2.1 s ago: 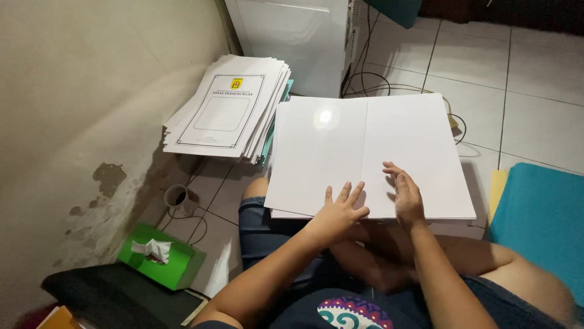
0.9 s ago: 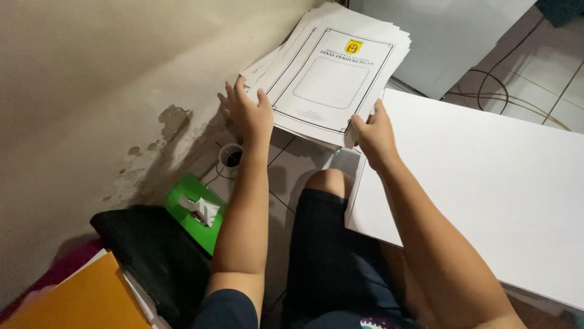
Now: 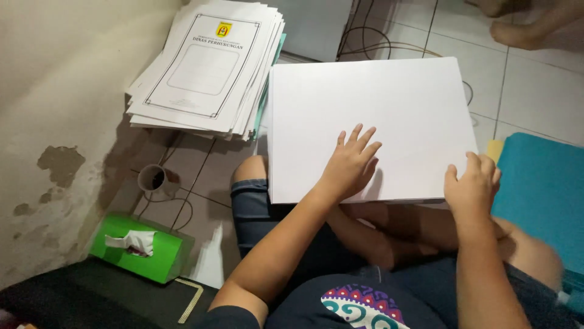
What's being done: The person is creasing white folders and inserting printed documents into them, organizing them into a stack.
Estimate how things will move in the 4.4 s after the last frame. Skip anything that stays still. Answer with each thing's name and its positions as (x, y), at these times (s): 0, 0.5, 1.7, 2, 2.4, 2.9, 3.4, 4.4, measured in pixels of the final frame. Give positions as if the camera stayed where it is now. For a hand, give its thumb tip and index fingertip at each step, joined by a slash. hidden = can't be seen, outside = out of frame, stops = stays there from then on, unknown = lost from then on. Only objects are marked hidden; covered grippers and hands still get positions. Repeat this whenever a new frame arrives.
white printed folder: (370, 131) (379, 131) (317, 131) (315, 131) (314, 135) (317, 132) stops
left hand: (373, 159)/(378, 148) (373, 161)/(374, 142) (367, 126)/(363, 104) (354, 121)/(352, 103) (344, 122)/(348, 100) (341, 126)/(342, 101) (339, 123)/(340, 98) (380, 70)/(369, 51)
right hand: (454, 167)/(470, 153) (492, 166)/(506, 160) (365, 169)/(367, 144) (360, 152)/(362, 129) (348, 82)/(352, 65) (360, 161)/(365, 138) (349, 75)/(356, 59) (365, 169)/(372, 146)

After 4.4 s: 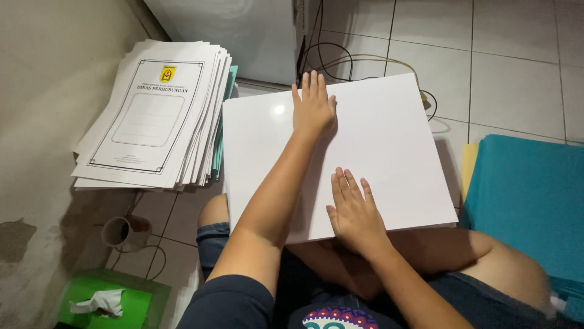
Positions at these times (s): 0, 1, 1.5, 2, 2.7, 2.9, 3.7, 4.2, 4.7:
white printed folder: (281, 166) (277, 176) (276, 173) (259, 190) (139, 106) (143, 121) stops
white printed folder: (388, 149) (388, 149) (388, 149) (388, 149) (388, 149) (388, 149) (332, 164) stops
left hand: (333, 96)/(321, 77) (318, 241)/(335, 224) (319, 242)/(331, 229) (274, 241)/(296, 231) (97, 157)/(30, 165) (101, 165)/(92, 158) (262, 186)/(226, 172) (264, 189)/(244, 176) (373, 242)/(374, 214)
right hand: (327, 205)/(333, 178) (343, 195)/(336, 180) (320, 172)/(322, 148) (352, 121)/(358, 102) (160, 149)/(173, 146) (186, 163)/(210, 180) (432, 204)/(437, 201) (449, 215)/(451, 212) (472, 219)/(466, 217)

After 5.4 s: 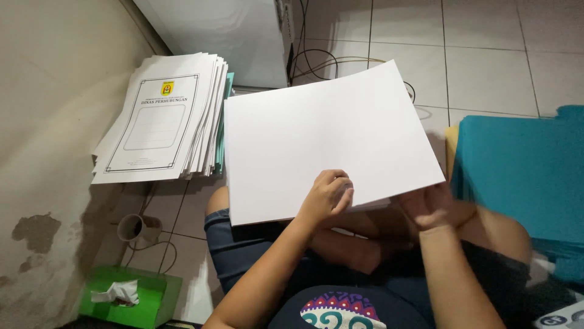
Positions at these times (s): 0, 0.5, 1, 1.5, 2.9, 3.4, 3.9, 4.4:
white printed folder: (324, 146) (304, 141) (276, 140) (272, 150) (279, 152) (276, 150) (276, 154) (273, 149)
left hand: (354, 193)/(350, 186) (296, 158)/(309, 157) (231, 165)/(233, 156) (301, 153)/(298, 136) (318, 104)/(317, 90) (305, 146)/(302, 128) (301, 150)/(299, 133) (301, 146)/(298, 127)
right hand: (430, 160)/(408, 156) (324, 187)/(321, 165) (308, 199)/(316, 171) (310, 193)/(317, 169) (317, 191)/(321, 166) (318, 189)/(321, 164) (299, 115)/(303, 97) (312, 151)/(317, 131)

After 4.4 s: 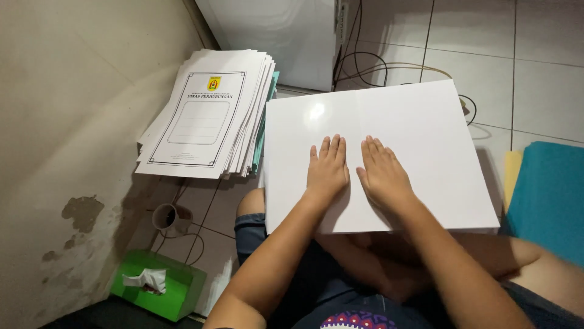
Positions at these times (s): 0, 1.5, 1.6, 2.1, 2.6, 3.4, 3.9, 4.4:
white printed folder: (313, 160) (318, 166) (317, 166) (315, 163) (317, 163) (306, 166) (185, 106) (206, 111)
left hand: (345, 161)/(343, 141) (350, 186)/(344, 165) (349, 185)/(344, 164) (386, 232)/(387, 196) (365, 238)/(379, 219) (327, 213)/(337, 194) (131, 160)/(134, 151) (302, 173)/(301, 156)
right hand: (357, 168)/(363, 146) (345, 113)/(351, 97) (350, 113)/(355, 98) (389, 187)/(395, 164) stops

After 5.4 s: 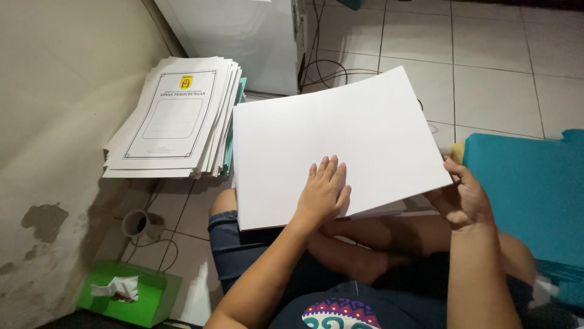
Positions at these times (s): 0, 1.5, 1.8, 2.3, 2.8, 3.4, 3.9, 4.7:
white printed folder: (333, 154) (315, 146) (291, 143) (286, 157) (283, 158) (284, 155) (288, 161) (285, 157)
left hand: (347, 188)/(344, 165) (279, 168)/(309, 157) (240, 162)/(282, 154) (280, 170)/(263, 151) (314, 148)/(313, 132) (311, 149)/(309, 131) (306, 147)/(306, 131) (326, 103)/(318, 89)
right hand: (444, 164)/(432, 152) (338, 190)/(335, 164) (331, 188)/(331, 168) (333, 191)/(331, 171) (322, 164)/(322, 143) (323, 171)/(326, 150) (310, 112)/(314, 96) (334, 191)/(332, 168)

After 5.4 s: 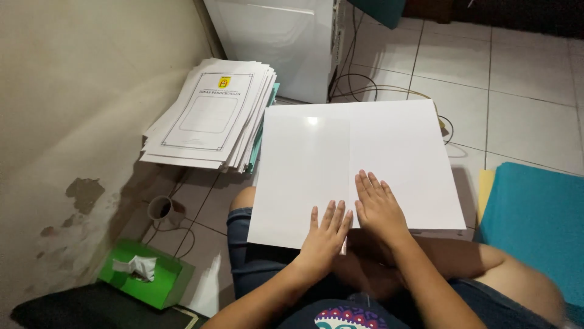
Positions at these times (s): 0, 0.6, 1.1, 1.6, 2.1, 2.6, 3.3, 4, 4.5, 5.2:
white printed folder: (303, 178) (211, 96) (209, 114) stops
white printed folder: (401, 164) (401, 164) (401, 164) (401, 164) (362, 155) (349, 151) (350, 155) (321, 153) (315, 164) (320, 167)
left hand: (347, 257)/(349, 211) (135, 145)/(135, 140) (289, 159)/(283, 142) (376, 229)/(371, 186) (363, 193)/(365, 179) (381, 170)/(377, 155) (376, 172)/(373, 158) (283, 183)/(282, 194) (279, 198)/(270, 191) (343, 166)/(345, 145)
right hand: (358, 202)/(357, 176) (355, 203)/(355, 178) (354, 201)/(357, 178) (448, 210)/(460, 202) (443, 199)/(440, 175) (397, 190)/(391, 161) (375, 206)/(391, 165) (472, 183)/(480, 172) (349, 202)/(359, 178) (349, 133)/(353, 117)

